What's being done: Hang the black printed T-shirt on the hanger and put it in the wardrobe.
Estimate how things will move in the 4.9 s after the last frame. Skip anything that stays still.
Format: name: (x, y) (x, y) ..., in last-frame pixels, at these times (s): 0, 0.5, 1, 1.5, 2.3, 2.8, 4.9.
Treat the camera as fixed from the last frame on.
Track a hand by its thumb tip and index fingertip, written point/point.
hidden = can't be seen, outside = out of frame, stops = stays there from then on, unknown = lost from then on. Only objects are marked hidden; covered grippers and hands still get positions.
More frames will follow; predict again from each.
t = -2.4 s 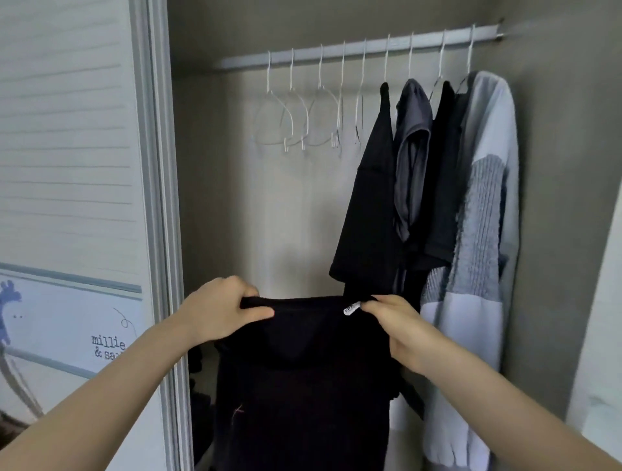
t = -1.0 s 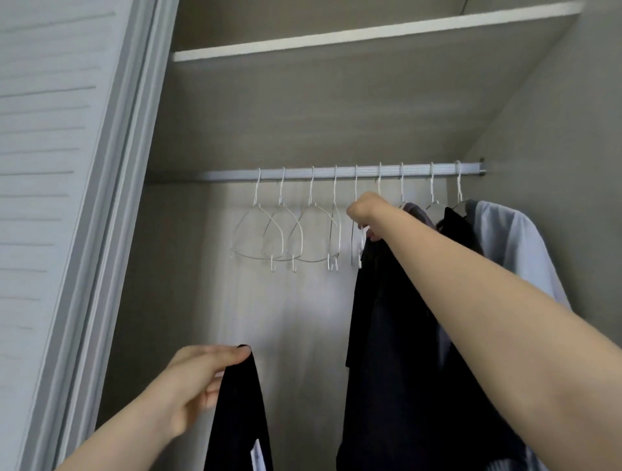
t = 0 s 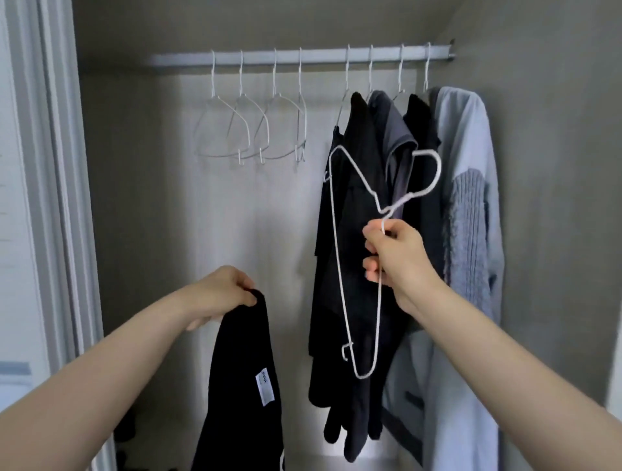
black printed T-shirt: (241, 398) (225, 446) outside outside (260, 453) (276, 448) (325, 338)
white wire hanger: (360, 248) (377, 380) (348, 387) (354, 320) (249, 280) (287, 295) (327, 167)
left hand: (250, 302)/(257, 303) (246, 308)/(236, 314) (309, 304)/(310, 312) (291, 276)/(295, 291) (191, 265)/(204, 274) (231, 290)/(241, 291) (350, 292)/(328, 219)
right hand: (367, 230)/(369, 228) (374, 319)/(380, 343) (321, 331)/(323, 358) (379, 296)/(374, 273) (348, 403)/(348, 394) (352, 313)/(351, 314) (320, 182)/(311, 186)

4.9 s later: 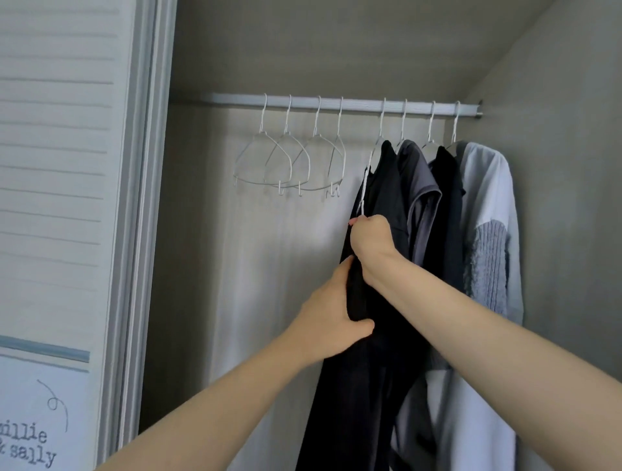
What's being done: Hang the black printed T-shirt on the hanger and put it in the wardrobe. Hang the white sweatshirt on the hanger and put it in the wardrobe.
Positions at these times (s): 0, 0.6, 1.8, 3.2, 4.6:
black printed T-shirt: (350, 364) (336, 296) (343, 252) (429, 424) hidden
white wire hanger: (363, 209) (376, 122) (352, 156) hidden hidden
left hand: (376, 324)/(360, 254) (321, 276)/(316, 267) (341, 282)/(337, 260) unknown
right hand: (355, 221)/(346, 223) (373, 135)/(365, 141) (363, 154)/(361, 158) outside unknown

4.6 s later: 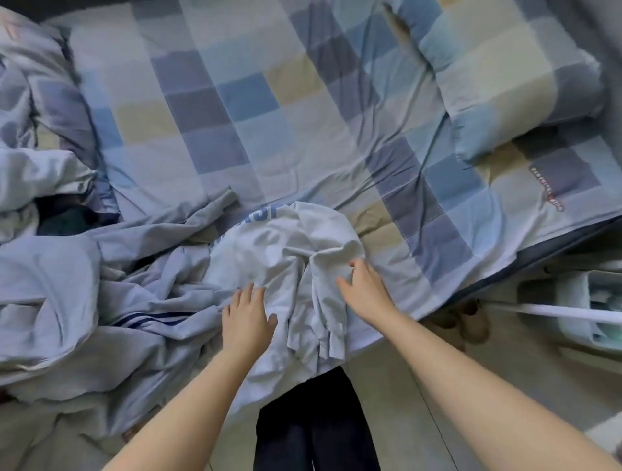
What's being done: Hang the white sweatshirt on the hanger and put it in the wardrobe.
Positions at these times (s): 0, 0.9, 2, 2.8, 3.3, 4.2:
white hooded sweatshirt with blue letters: (287, 282) (284, 291) (289, 315) (337, 319) hidden hidden
left hand: (275, 311)/(261, 285) (251, 245)/(256, 221) (262, 264)/(249, 262) (160, 95)/(182, 29) unknown
right hand: (339, 275)/(352, 262) (350, 303)/(342, 308) (323, 293)/(317, 286) (539, 288)/(534, 253) unknown

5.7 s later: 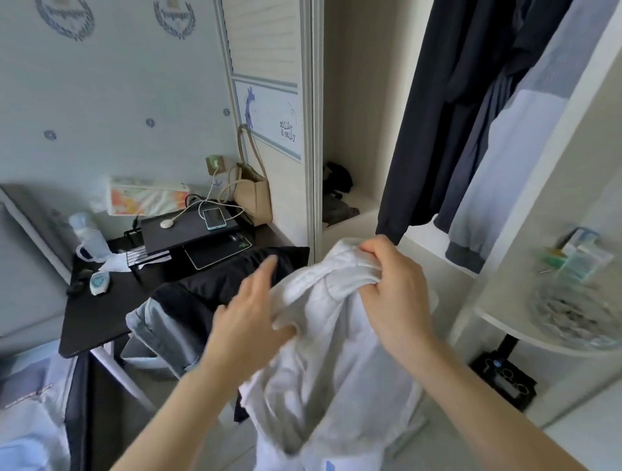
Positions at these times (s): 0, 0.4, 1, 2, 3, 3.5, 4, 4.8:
white hooded sweatshirt with blue letters: (330, 364) (337, 304) (328, 241) (301, 104) (351, 86) (347, 113) (317, 158) (329, 183)
white wire hanger: hidden hidden hidden outside outside outside (382, 88) (383, 147)
left hand: (298, 325)/(274, 257) (334, 259)/(303, 221) (296, 215)/(291, 205) (304, 40)/(304, 34) (337, 56)/(355, 44) (331, 67)/(349, 53) (308, 95)/(329, 81) (344, 92)/(347, 81)
right hand: (366, 275)/(359, 260) (363, 228)/(342, 194) (395, 173)/(381, 153) outside unknown

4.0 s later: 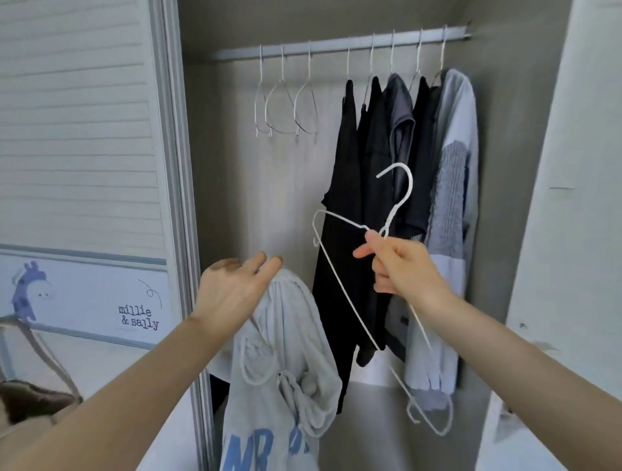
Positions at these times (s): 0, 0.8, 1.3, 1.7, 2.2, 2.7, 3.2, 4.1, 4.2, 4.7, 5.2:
white hooded sweatshirt with blue letters: (277, 374) (327, 412) outside outside outside outside outside outside outside outside outside
white wire hanger: (381, 286) (464, 371) (519, 401) (531, 460) outside outside outside outside outside outside outside
left hand: (230, 288)/(261, 268) (298, 282)/(303, 272) (466, 394)/(448, 339) (431, 434)/(410, 429) outside outside outside outside outside outside outside
right hand: (371, 231)/(356, 255) (437, 310)/(422, 334) (481, 378)/(477, 411) (491, 427)/(492, 469) outside outside outside (433, 448)/outside (446, 441)/(452, 468) outside outside

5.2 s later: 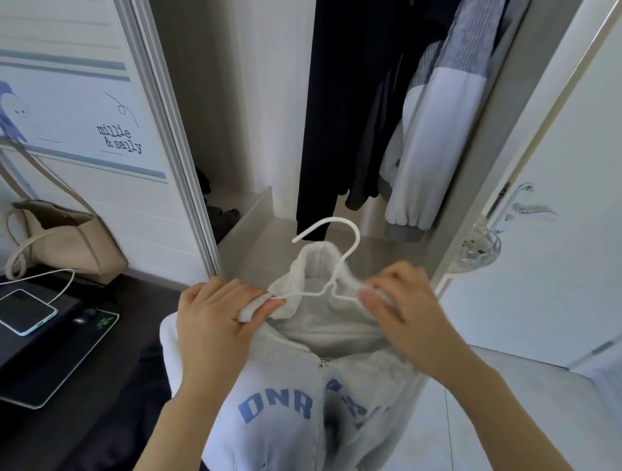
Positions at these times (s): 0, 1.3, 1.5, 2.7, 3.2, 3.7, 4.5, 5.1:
white hooded sweatshirt with blue letters: (306, 379) (179, 82) (181, 54) outside outside (300, 4) (276, 137) hidden
white wire hanger: (328, 296) outside outside hidden outside outside hidden hidden
left hand: (276, 295)/(266, 302) (265, 97)/outside (243, 71)/outside outside outside (279, 20)/outside (93, 332)/(86, 313) unknown
right hand: (362, 291)/(362, 297) outside outside unknown

